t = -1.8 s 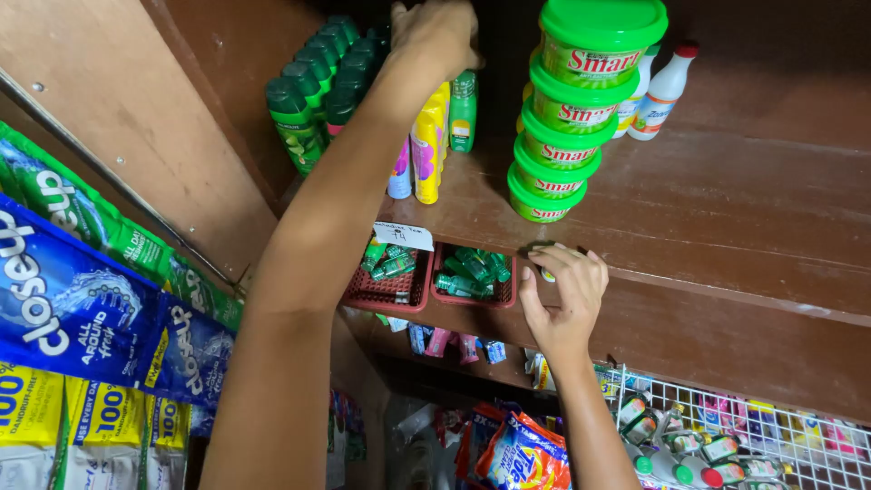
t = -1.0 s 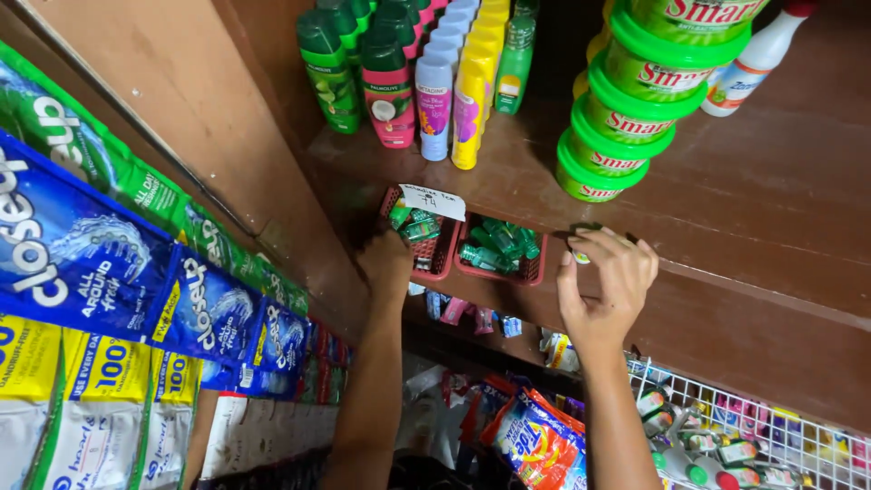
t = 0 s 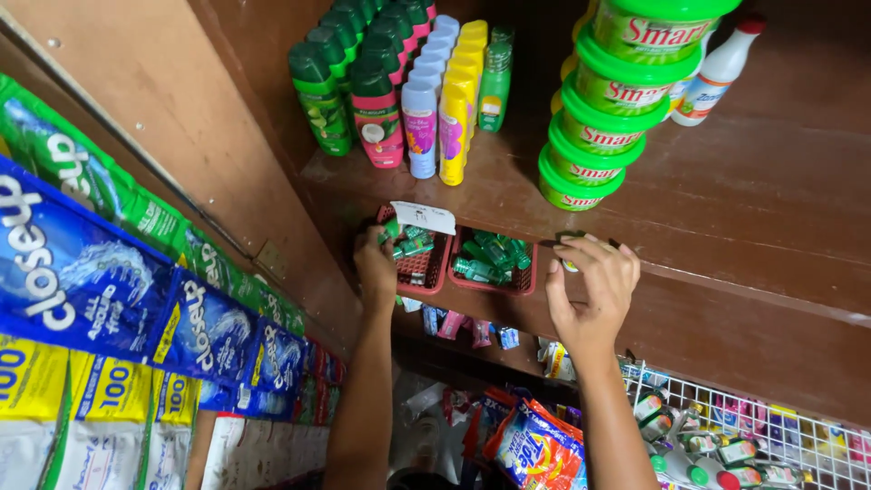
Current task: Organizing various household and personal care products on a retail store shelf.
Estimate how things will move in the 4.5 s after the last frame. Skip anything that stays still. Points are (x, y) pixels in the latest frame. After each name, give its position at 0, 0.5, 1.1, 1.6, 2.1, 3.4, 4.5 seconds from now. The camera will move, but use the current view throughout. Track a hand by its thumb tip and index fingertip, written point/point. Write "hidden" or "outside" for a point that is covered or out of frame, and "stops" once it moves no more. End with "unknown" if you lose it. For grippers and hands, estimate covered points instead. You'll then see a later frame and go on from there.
small green bottle with yellow label: (391, 231) (440, 267) (523, 115) (511, 107) stops
small translucent green bottle: (414, 246) (414, 246) (414, 246) (414, 246) (414, 246) (414, 246) (391, 271)
left hand: (389, 239)/(382, 228) (384, 266)/(377, 231) (507, 104)/(522, 78) (494, 65)/(500, 61) (490, 60)/(495, 55) (379, 205)/(367, 200) (386, 276)/(386, 255)

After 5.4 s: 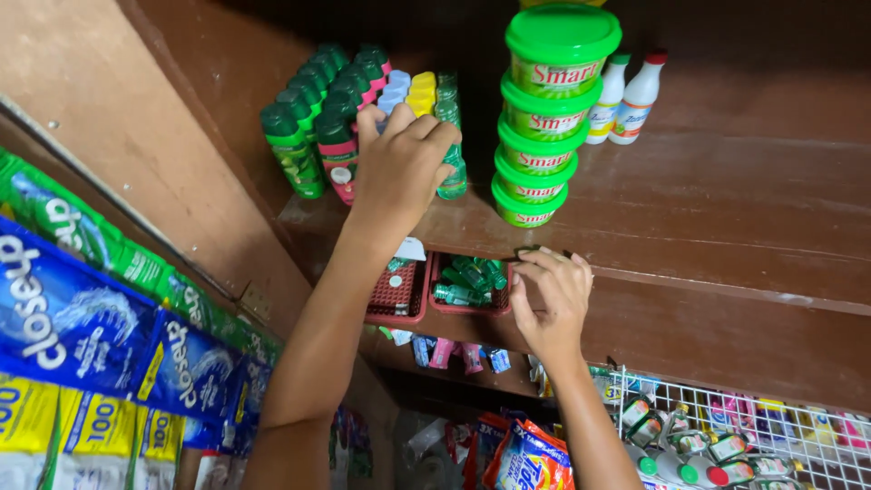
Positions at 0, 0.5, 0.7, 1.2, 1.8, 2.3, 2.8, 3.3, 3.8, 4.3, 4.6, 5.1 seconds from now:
small translucent green bottle: (450, 170) (470, 115) (479, 112) (473, 119) (476, 126) (472, 112) (472, 112) (472, 112) (472, 112) (472, 112) (472, 112) hidden
small translucent green bottle: (397, 264) (397, 264) (397, 264) (397, 264) (397, 264) (398, 269) (398, 273) (399, 276) (442, 315) (457, 315) (448, 288) (456, 165)
left hand: (451, 168)/(455, 138) (462, 101)/(469, 72) (462, 79)/(472, 59) (472, 89)/(493, 52) (488, 83)/(501, 63) (465, 202)/(448, 188) (409, 262)/(405, 248) (400, 279)/(392, 267) (427, 328)/(413, 290) (457, 331)/(439, 301) (462, 313)/(429, 274) (458, 253)/(436, 223)
right hand: (517, 278)/(519, 270) (515, 279)/(516, 271) (515, 280)/(516, 272) (514, 281)/(516, 273) (518, 284)/(519, 276) (523, 288)/(525, 280) (460, 317)/(458, 303) (463, 343)/(457, 323) (459, 351)/(464, 321) (472, 335)/(485, 287) (462, 299)/(461, 256) (474, 135)/(471, 131)

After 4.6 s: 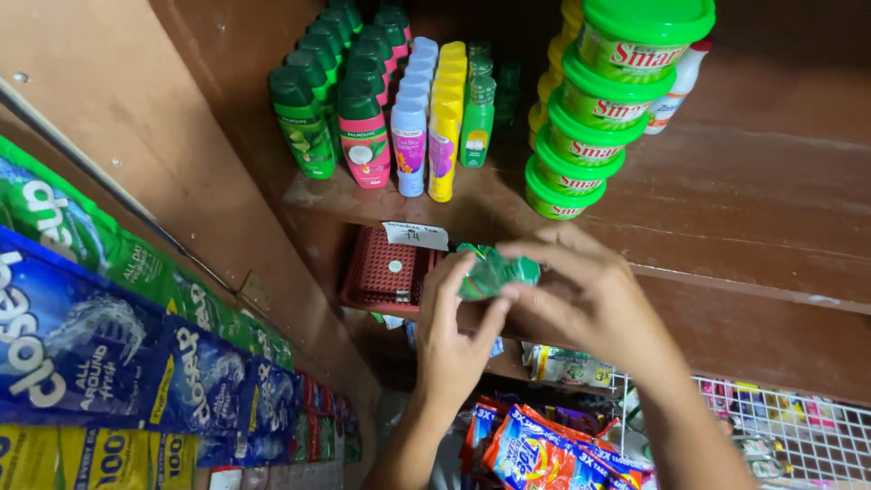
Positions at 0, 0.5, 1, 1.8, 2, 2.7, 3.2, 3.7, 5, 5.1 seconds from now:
small translucent green bottle: (497, 275) (501, 146) (495, 134) (497, 132) (497, 133) (497, 138) (500, 128) (503, 113) hidden hidden
small translucent green bottle: hidden hidden hidden hidden hidden hidden hidden (461, 283) (487, 150) (487, 150)
left hand: (502, 301)/(473, 260) (496, 239)/(476, 207) (492, 244)/(480, 222) (489, 248)/(477, 235) (489, 250)/(476, 235) (490, 251)/(477, 236) (442, 272)/(435, 260) (444, 285)/(445, 265) (503, 251)/(483, 217) (505, 249)/(486, 213)
right hand: (514, 287)/(514, 243) (525, 116)/(521, 111) (496, 83)/(494, 74) (487, 72)/(486, 71) (489, 72)/(487, 64) (487, 71)/(483, 46) (475, 95)/(467, 61) (472, 304)/(479, 298) (488, 164)/(482, 116) (495, 152)/(492, 111)

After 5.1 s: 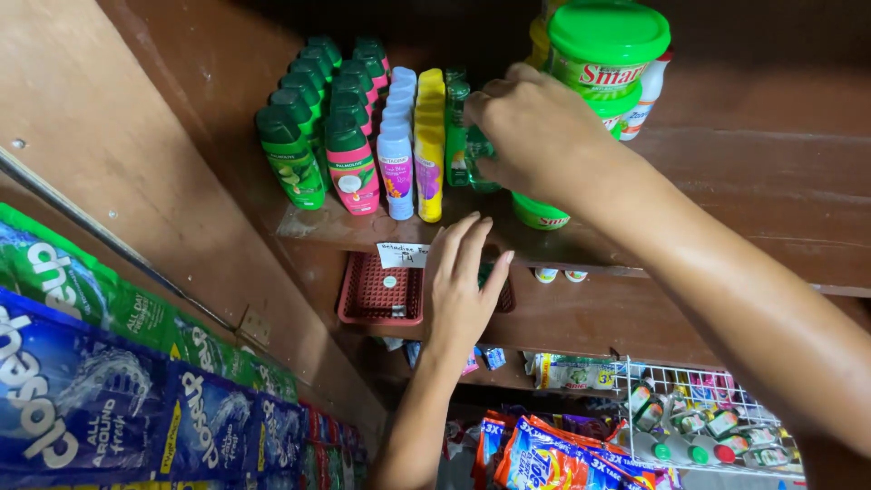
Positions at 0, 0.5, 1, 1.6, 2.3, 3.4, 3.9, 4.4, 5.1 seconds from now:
left hand: (507, 253)/(486, 221) (504, 255)/(484, 230) (503, 256)/(484, 236) stops
right hand: (490, 161)/(484, 123) (478, 125)/(485, 119) (489, 125)/(486, 114) (481, 120)/(473, 102) (476, 106)/(472, 94) (470, 129)/(467, 87) (497, 100)/(495, 89) (495, 108)/(491, 92) (487, 111)/(488, 103)

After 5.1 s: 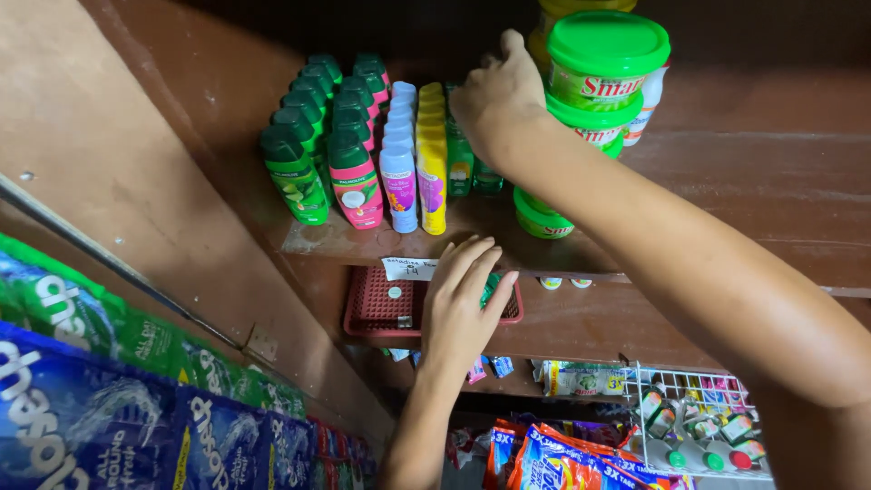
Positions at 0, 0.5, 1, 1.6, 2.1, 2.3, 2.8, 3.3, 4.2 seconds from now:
small translucent green bottle: hidden hidden (498, 295) (538, 351) (492, 222) (477, 183) (485, 185) stops
left hand: (510, 274)/(495, 250) (520, 312)/(503, 290) (516, 304)/(486, 269) (514, 364)/(507, 331) (494, 235)/(490, 198) (482, 186)/(490, 159) (490, 179)/(499, 156) (485, 162)/(495, 149) (494, 308)/(503, 306)
right hand: (486, 125)/(487, 117) (544, 347)/(548, 333) (553, 386)/(551, 372) (553, 359)/(552, 336) (594, 295)/(615, 270) (586, 275)/(601, 262) (580, 281)/(594, 270) stops

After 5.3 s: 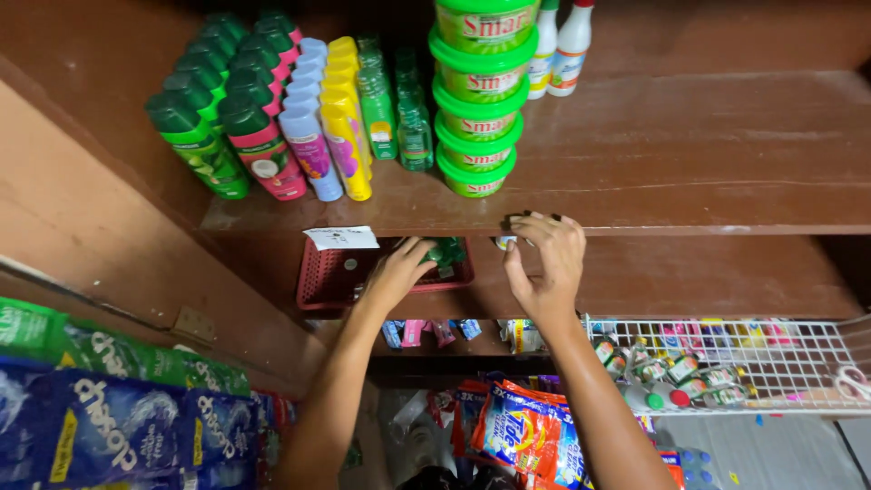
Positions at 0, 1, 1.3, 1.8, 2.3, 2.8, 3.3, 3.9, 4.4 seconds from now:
small green bottle with yellow label: (430, 253) (390, 181) (369, 143) stops
small translucent green bottle: hidden (422, 256) (422, 256) (422, 256) (435, 255) (444, 254) (451, 254) (435, 313) (398, 205)
right hand: (511, 243)/(516, 231) (509, 241)/(514, 231) (509, 241)/(514, 232) (509, 241)/(514, 231) (515, 242)/(521, 233) (513, 242)/(517, 235) (491, 295)/(493, 288) (434, 340)/(434, 298) (404, 214)/(384, 175)

